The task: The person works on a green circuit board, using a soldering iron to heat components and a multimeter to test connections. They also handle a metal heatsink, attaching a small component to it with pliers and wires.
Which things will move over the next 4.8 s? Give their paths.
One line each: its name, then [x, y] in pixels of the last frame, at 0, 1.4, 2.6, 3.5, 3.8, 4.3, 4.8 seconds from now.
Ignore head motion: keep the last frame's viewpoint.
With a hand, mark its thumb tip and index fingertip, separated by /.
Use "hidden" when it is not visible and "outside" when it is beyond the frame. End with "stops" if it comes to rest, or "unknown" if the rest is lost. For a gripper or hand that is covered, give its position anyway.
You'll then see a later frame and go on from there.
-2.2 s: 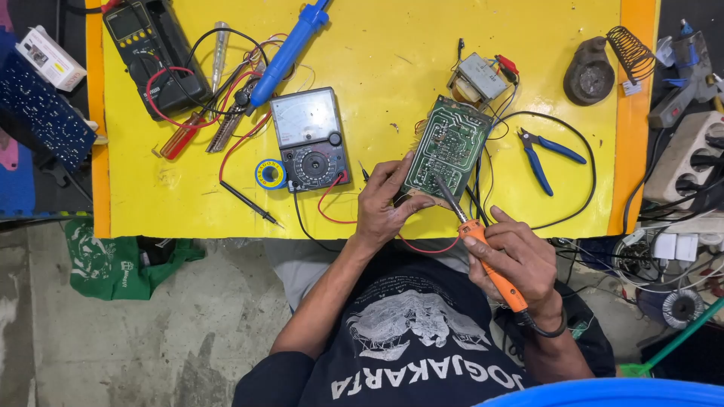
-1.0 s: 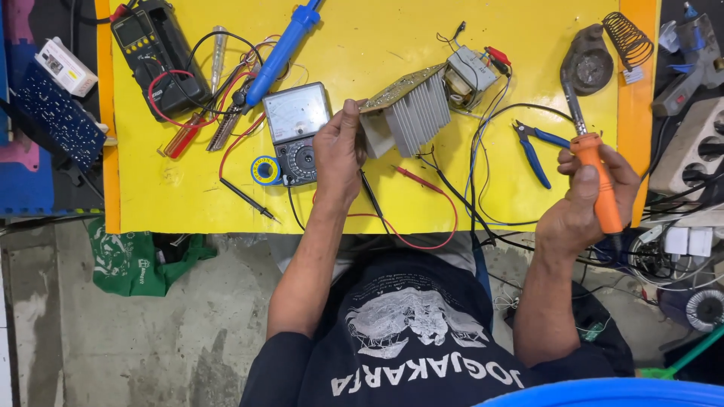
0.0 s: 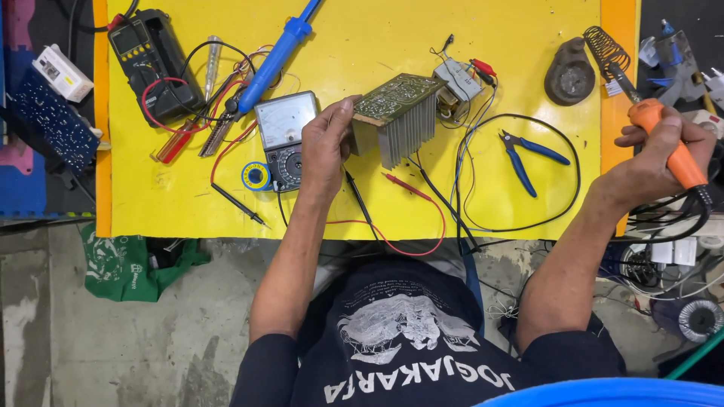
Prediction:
orange soldering iron: [656, 127] [618, 98] stops
green circuit board with metal heatsinks: [397, 113] [392, 130] stops
red multimeter probe: [405, 185] [405, 185] hidden [379, 207] [395, 217] stops
black multimeter probe: [358, 197] [358, 197] [358, 197] [361, 196] [396, 209] stops
tiny electronic component: hidden hidden [370, 188] [335, 213] [355, 217] [359, 213] [361, 218]
left hand: [349, 105]/[361, 98] [269, 125]/[288, 104] [361, 192]/[362, 187] [331, 214]/[336, 207] [355, 218]/[357, 210] stops
right hand: [673, 120]/[664, 125] [414, 172]/[415, 174] [377, 187]/[376, 193] [362, 207]/[366, 200] [363, 213]/[360, 210] [365, 212]/[366, 215] [367, 216]/[368, 215]

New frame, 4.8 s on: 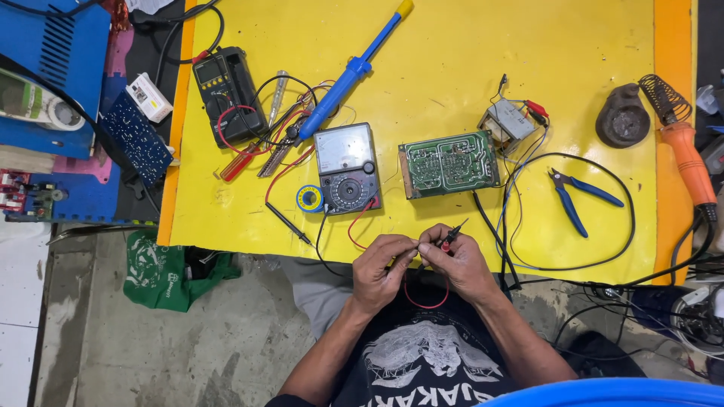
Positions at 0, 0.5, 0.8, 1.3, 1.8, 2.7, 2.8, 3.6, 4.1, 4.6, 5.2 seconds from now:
red multimeter probe: [446, 245] [440, 249] [445, 244] [449, 229] [442, 240] hidden hidden hidden hidden hidden hidden
black multimeter probe: [449, 236] [445, 241] [451, 236] [433, 225] [413, 231] [396, 241] [397, 242] hidden hidden hidden hidden
tiny electronic component: [417, 248] [413, 237] [410, 231] [406, 221] [411, 223] [417, 231] stops
left hand: [413, 249]/[416, 243] [405, 244]/[410, 242] [410, 239]/[413, 238] [401, 221]/[405, 216] [406, 222]/[410, 217] [410, 228]/[414, 223] [413, 231]/[417, 225] stops
right hand: [417, 245]/[418, 245] [417, 242]/[415, 244] [421, 235]/[418, 241] [431, 230]/[431, 201] [430, 240]/[425, 229] [442, 234]/[428, 216] [444, 235]/[430, 216] [429, 240]/[423, 221] [426, 241]/[421, 222] stops

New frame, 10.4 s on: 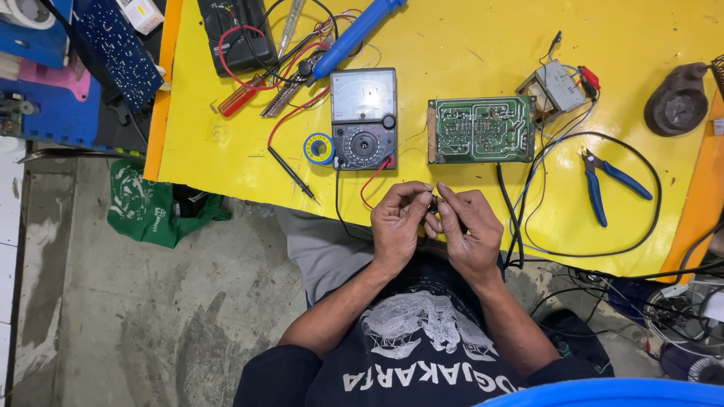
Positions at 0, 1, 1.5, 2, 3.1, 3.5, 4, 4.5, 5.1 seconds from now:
tiny electronic component: [436, 198] [438, 200] [437, 200] [436, 199] [451, 202] [455, 209] [466, 197] [488, 193] [482, 210]
left hand: [427, 195]/[430, 189] [432, 199]/[436, 193] [430, 198]/[434, 193] [429, 197]/[432, 193] [444, 201]/[450, 198] [449, 207]/[453, 206] [450, 193]/[458, 197] [483, 195]/[485, 199] [480, 211]/[485, 201]
right hand: [445, 205]/[445, 184] [444, 205]/[444, 184] [443, 205]/[443, 183] [444, 203]/[444, 182] [452, 207]/[455, 198] [463, 209]/[460, 209] [494, 194]/[479, 193] [496, 197]/[500, 191] [486, 211]/[487, 203]

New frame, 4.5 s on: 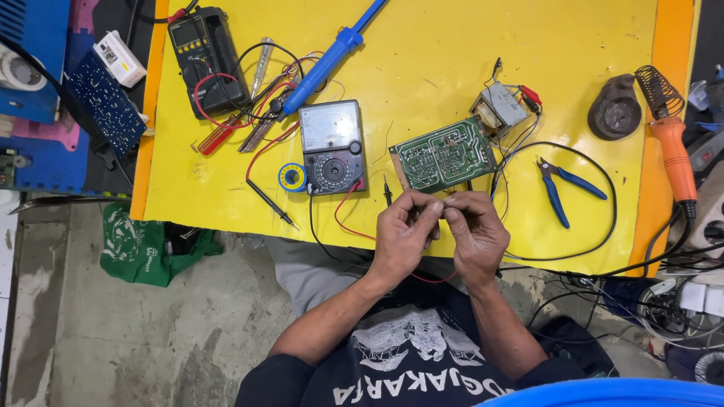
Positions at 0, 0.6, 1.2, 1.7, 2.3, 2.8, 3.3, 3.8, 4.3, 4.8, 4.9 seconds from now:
green circuit board with metal heatsinks: [443, 157] [443, 157] [443, 157] [443, 157] [443, 157] [443, 157] [442, 154] [443, 152] [450, 139] [453, 149] [441, 139]
tiny electronic component: [443, 205] [440, 220] [432, 216] [435, 219] [436, 221] hidden hidden hidden hidden hidden hidden
left hand: [438, 206]/[441, 211] [436, 221]/[439, 212] [423, 211]/[428, 216] [429, 215]/[432, 220] [431, 220]/[429, 223] [386, 181]/[386, 182] [416, 180]/[398, 156] [426, 208]/[413, 153] [443, 203]/[440, 153] [467, 191]/[420, 131] [454, 171]/[402, 126]
right hand: [452, 207]/[454, 201] [446, 221]/[446, 214] [437, 220]/[441, 211] [443, 218]/[442, 216] [442, 217]/[441, 220] [503, 170]/[504, 172] [495, 164]/[495, 159] [504, 145]/[503, 142] [505, 102]/[505, 103] [517, 89]/[516, 87] [537, 99]/[538, 97]

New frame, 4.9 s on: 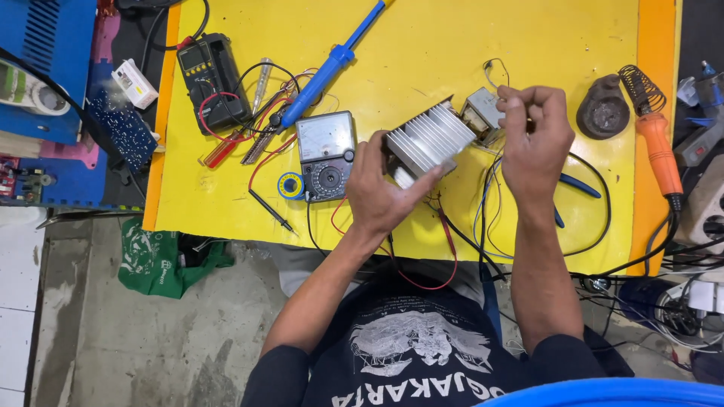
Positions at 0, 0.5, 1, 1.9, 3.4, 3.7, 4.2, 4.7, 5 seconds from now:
green circuit board with metal heatsinks: [429, 142] [406, 158] [414, 168] stops
tiny electronic component: hidden hidden hidden [418, 208] [404, 218] [409, 219] [408, 220] hidden hidden
left hand: [438, 170]/[388, 130] [389, 144]/[370, 174] [377, 167]/[373, 194] [408, 228]/[411, 216] [397, 216]/[400, 220] [394, 215]/[401, 219] [401, 222]/[406, 218] [370, 217]/[367, 204] [375, 211]/[366, 199]
right hand: [514, 100]/[515, 98] [451, 186]/[449, 182] [452, 186]/[451, 185] [424, 214]/[425, 211] [412, 217]/[413, 219] [417, 216]/[419, 218] [413, 215]/[414, 217] [398, 190]/[400, 187] [410, 178]/[415, 177]

